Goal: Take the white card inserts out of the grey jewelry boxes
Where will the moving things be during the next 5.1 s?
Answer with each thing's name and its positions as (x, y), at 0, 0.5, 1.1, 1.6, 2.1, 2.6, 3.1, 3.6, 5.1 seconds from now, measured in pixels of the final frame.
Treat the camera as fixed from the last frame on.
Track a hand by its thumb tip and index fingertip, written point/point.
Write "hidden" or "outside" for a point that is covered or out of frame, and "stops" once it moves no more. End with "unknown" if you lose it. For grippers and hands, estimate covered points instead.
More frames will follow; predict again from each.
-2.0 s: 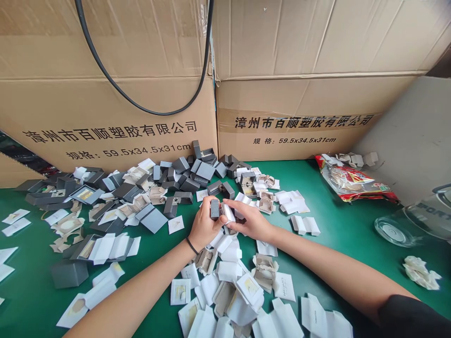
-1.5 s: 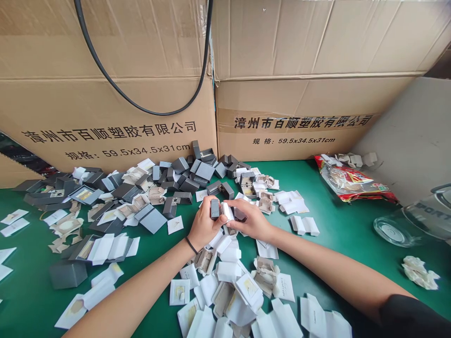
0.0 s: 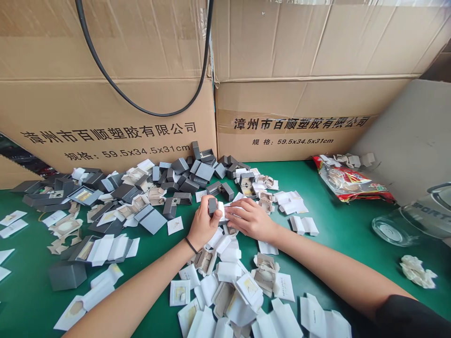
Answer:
grey jewelry box: (214, 207) (214, 207) (215, 206) (222, 211) (219, 210) (220, 210) (217, 208) (219, 208) (217, 206)
white card insert: (222, 211) (224, 211) (225, 211) (230, 213) (227, 211) (228, 213) (226, 212) (230, 216) hidden
left hand: (221, 208)/(216, 203) (220, 206)/(216, 204) (222, 208)/(218, 203) (227, 218)/(221, 203) (227, 216)/(220, 204) (228, 218)/(222, 204) (224, 214)/(221, 202) (226, 216)/(222, 196) (223, 205)/(221, 196)
right hand: (230, 225)/(225, 219) (230, 224)/(226, 223) (230, 221)/(228, 220) (225, 222)/(225, 208) (230, 220)/(224, 217) (226, 222)/(228, 223) (225, 222)/(222, 215) (225, 222)/(224, 217) (227, 223)/(219, 218)

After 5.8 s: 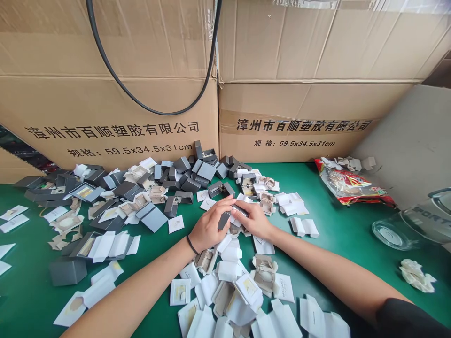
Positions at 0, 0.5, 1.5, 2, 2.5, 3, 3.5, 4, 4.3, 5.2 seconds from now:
grey jewelry box: (227, 218) (228, 220) (227, 213) (225, 210) (223, 211) (224, 219) (230, 221) (228, 217) (228, 218) (233, 209)
left hand: (229, 221)/(236, 211) (229, 221)/(237, 213) (226, 216)/(229, 208) (221, 212)/(221, 204) (223, 213)/(222, 205) (228, 219)/(230, 212) (233, 226)/(236, 218) (235, 226)/(230, 211) (238, 230)/(231, 212) (225, 214)/(224, 200)
right hand: (232, 211)/(229, 209) (235, 207)/(232, 211) (231, 215)/(229, 200) (229, 215)/(229, 203) (234, 208)/(230, 203) (234, 208)/(233, 212) (232, 212)/(234, 216) (228, 220)/(228, 203) (231, 218)/(228, 202) (235, 212)/(237, 203)

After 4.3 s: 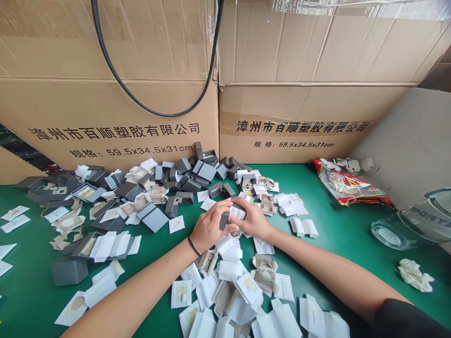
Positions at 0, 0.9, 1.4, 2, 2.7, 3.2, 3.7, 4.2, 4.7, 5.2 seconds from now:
grey jewelry box: (228, 218) (233, 210) (230, 219) (237, 224) (238, 212) (239, 215) (237, 220) (232, 219) (241, 213) (278, 173)
white card insert: (237, 213) (228, 214) hidden hidden hidden hidden hidden hidden hidden hidden
left hand: (238, 230)/(231, 212) (225, 214)/(224, 200) (220, 213)/(230, 204) (236, 237)/(243, 208) (229, 222)/(244, 208) (228, 226)/(250, 219) (241, 240)/(244, 214) (240, 232)/(241, 218) (242, 220)/(247, 200) (273, 175)/(277, 164)
right hand: (232, 218)/(229, 203) (235, 212)/(237, 203) (232, 213)/(229, 217) (238, 211)/(233, 222) (240, 213)/(239, 214) (240, 220)/(239, 220) (233, 213)/(235, 222) (231, 213)/(231, 215) (240, 210)/(235, 210) (278, 165)/(272, 168)

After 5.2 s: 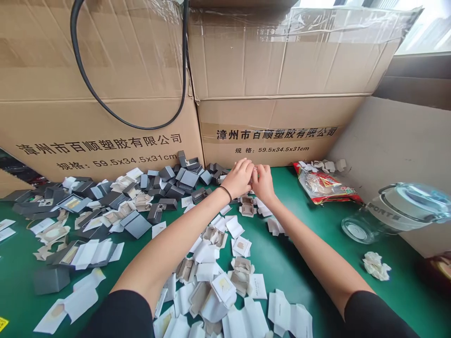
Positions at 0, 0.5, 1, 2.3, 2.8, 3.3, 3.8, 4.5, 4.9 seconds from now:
grey jewelry box: (251, 178) (244, 178) (228, 182) stops
grey jewelry box: (199, 197) (199, 197) (207, 199) (206, 207) (208, 209) (209, 214) stops
left hand: (249, 180)/(253, 170) (243, 186)/(243, 175) (207, 204)/(210, 192) (207, 204)/(209, 201) (207, 201)/(211, 201) (210, 208)/(216, 206) (211, 208)/(215, 209) (209, 209)/(217, 206) (208, 208)/(213, 208)
right hand: (254, 170)/(250, 174) (244, 183)/(246, 173) (223, 203)/(219, 197) (221, 212)/(221, 212) (224, 206)/(218, 203) (225, 204)/(220, 202) (226, 201)/(221, 197) (225, 204)/(222, 200) (224, 207)/(221, 197)

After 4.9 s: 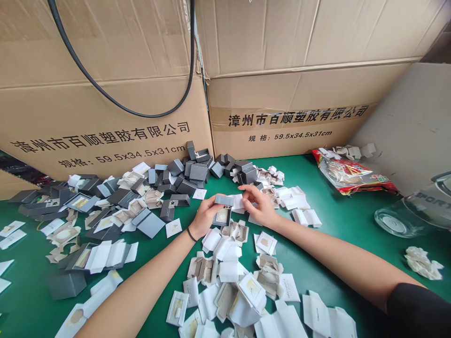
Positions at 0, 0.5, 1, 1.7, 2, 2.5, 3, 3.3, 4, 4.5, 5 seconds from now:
grey jewelry box: (223, 209) (225, 206) (221, 199) (232, 202) (233, 201) (233, 201) (231, 201) (232, 201) (230, 203) (228, 205) (233, 202)
white card insert: (237, 202) (238, 199) (237, 195) (235, 204) (237, 205) hidden hidden hidden (232, 210) (231, 212) (233, 205)
left hand: (225, 203)/(230, 203) (226, 198)/(229, 197) (222, 195)/(224, 188) (231, 202)/(233, 193) (234, 204)/(235, 193) (235, 205)/(236, 193) (234, 204)/(234, 193) (231, 201)/(234, 195) (230, 200)/(232, 197) (228, 198)/(230, 198) (233, 210)/(235, 193)
right hand: (243, 201)/(238, 190) (241, 196)/(244, 199) (243, 191)/(241, 194) (235, 210)/(236, 214) (236, 210)/(241, 215) (234, 211)/(236, 215) (236, 213)/(233, 216) (233, 226)/(229, 217) (231, 225)/(228, 217) (235, 215)/(230, 208) (237, 207)/(235, 204)

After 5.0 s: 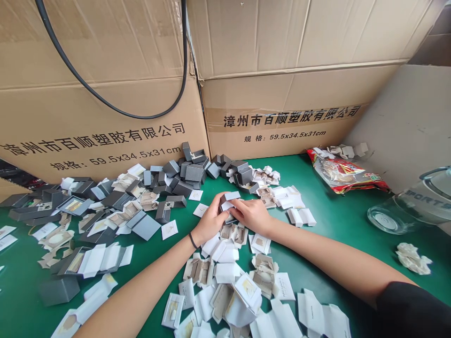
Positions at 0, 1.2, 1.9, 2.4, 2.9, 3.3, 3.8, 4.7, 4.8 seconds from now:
right hand: (232, 207)/(231, 205) (230, 208)/(233, 197) (231, 207)/(233, 203) (235, 204)/(239, 209) (232, 207)/(236, 208) (234, 205)/(235, 206) (229, 213)/(227, 205) (232, 206)/(234, 207) (232, 206)/(232, 205)

